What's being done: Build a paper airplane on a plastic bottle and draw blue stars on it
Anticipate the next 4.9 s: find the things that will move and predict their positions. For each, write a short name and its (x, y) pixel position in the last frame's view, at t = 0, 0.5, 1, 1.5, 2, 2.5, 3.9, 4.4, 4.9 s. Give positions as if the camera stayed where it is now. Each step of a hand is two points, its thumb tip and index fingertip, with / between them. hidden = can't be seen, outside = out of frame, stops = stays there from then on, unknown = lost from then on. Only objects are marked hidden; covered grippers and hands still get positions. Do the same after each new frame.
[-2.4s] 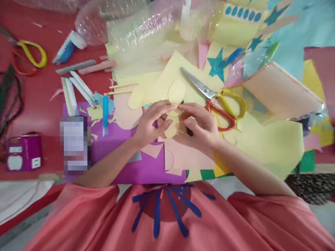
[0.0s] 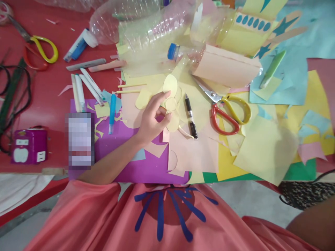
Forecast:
blue hot glue gun: hidden (234, 106) (216, 112) (213, 114) stops
left hand: (172, 115)/(172, 94) (173, 116)/(171, 92) (174, 119)/(171, 91) (175, 119)/(171, 91) (176, 121)/(171, 92) (175, 120)/(171, 91) (174, 119)/(169, 90) (175, 121)/(169, 91) (176, 123)/(175, 94)

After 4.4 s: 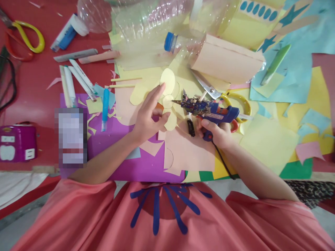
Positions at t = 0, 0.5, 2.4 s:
blue hot glue gun: (211, 112) (211, 113) (300, 118)
left hand: (171, 118)/(165, 86) (172, 121)/(171, 89) (167, 113)/(160, 82)
right hand: (201, 121)/(203, 132) (200, 122)/(202, 133) (267, 76)/(268, 76)

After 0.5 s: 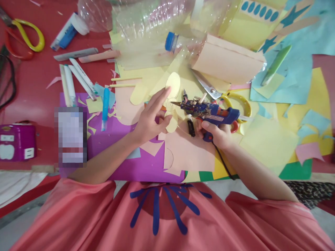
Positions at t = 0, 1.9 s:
yellow paper propeller: (171, 102) (165, 98)
blue hot glue gun: (211, 113) (300, 119)
left hand: (172, 121)/(171, 89) (167, 113)/(160, 82)
right hand: (200, 123)/(202, 133) (267, 77)/(269, 76)

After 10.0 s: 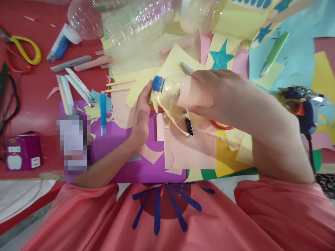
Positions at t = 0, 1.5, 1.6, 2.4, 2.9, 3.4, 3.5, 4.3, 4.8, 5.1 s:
yellow paper propeller: (154, 99) (135, 104) (139, 106) (167, 121) (192, 163) (193, 164) (192, 164) (178, 152) (177, 160) (178, 153)
plastic bottle wrapped in peach paper: (193, 92) (182, 60) (183, 62) (194, 69) (166, 110) (168, 111) (168, 112) (170, 93) (173, 96) (173, 91)
black marker pen: (187, 122) (187, 122) (187, 122) (215, 68) (218, 83) stops
scissors with red and yellow handles: (218, 115) (218, 115) (218, 115) (235, 81) stops
left hand: (145, 109)/(153, 84) (128, 88)/(121, 81) unknown
right hand: (194, 105)/(193, 93) (193, 106)/(196, 97) (183, 120)/(177, 115) (209, 79)/(193, 77) (176, 121)/(165, 107) (175, 127)/(167, 107) (173, 127)/(167, 109) (173, 130)/(174, 92) (179, 139)/(170, 89) (177, 125)/(179, 85)

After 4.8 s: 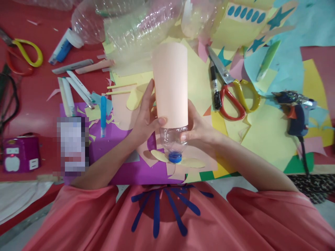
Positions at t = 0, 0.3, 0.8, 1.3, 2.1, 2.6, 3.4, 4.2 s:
yellow paper propeller: (176, 161) (177, 154) (175, 147) (169, 148) (168, 148) (172, 147) (180, 147) (180, 147)
plastic bottle wrapped in peach paper: (172, 99) (173, 95) (169, 91) (169, 91) (169, 87) (171, 87) (173, 95) (174, 95)
left hand: (166, 122)/(150, 80) (164, 120)/(153, 85) (164, 119)/(154, 84) (164, 117)/(154, 80) (161, 113)/(153, 80) unknown
right hand: (178, 141)/(170, 92) (177, 127)/(178, 89) (177, 116)/(177, 90) (173, 129)/(178, 86) (174, 127)/(175, 100) (176, 122)/(176, 97) (179, 125)/(174, 92) (181, 134)/(172, 124)

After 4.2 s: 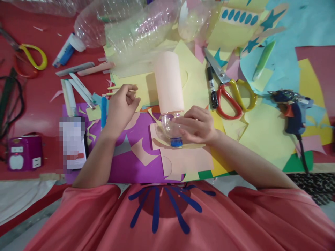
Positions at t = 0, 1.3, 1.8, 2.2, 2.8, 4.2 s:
yellow paper propeller: (177, 145) (99, 119) stops
plastic bottle wrapped in peach paper: (170, 94) (146, 87) stops
small rounded yellow paper piece: hidden (168, 120) (171, 109) (173, 111) (171, 116) (174, 111)
left hand: (138, 100)/(138, 92) (169, 111)/(171, 115) (173, 106)/(169, 102) (168, 105)/(170, 105) (169, 109)/(169, 108) (176, 113)/(168, 115)
right hand: (178, 132)/(170, 123) (183, 103)/(178, 103) (173, 115)/(175, 99) (175, 114)/(175, 102) (174, 116)/(173, 107) (172, 115)/(174, 113)

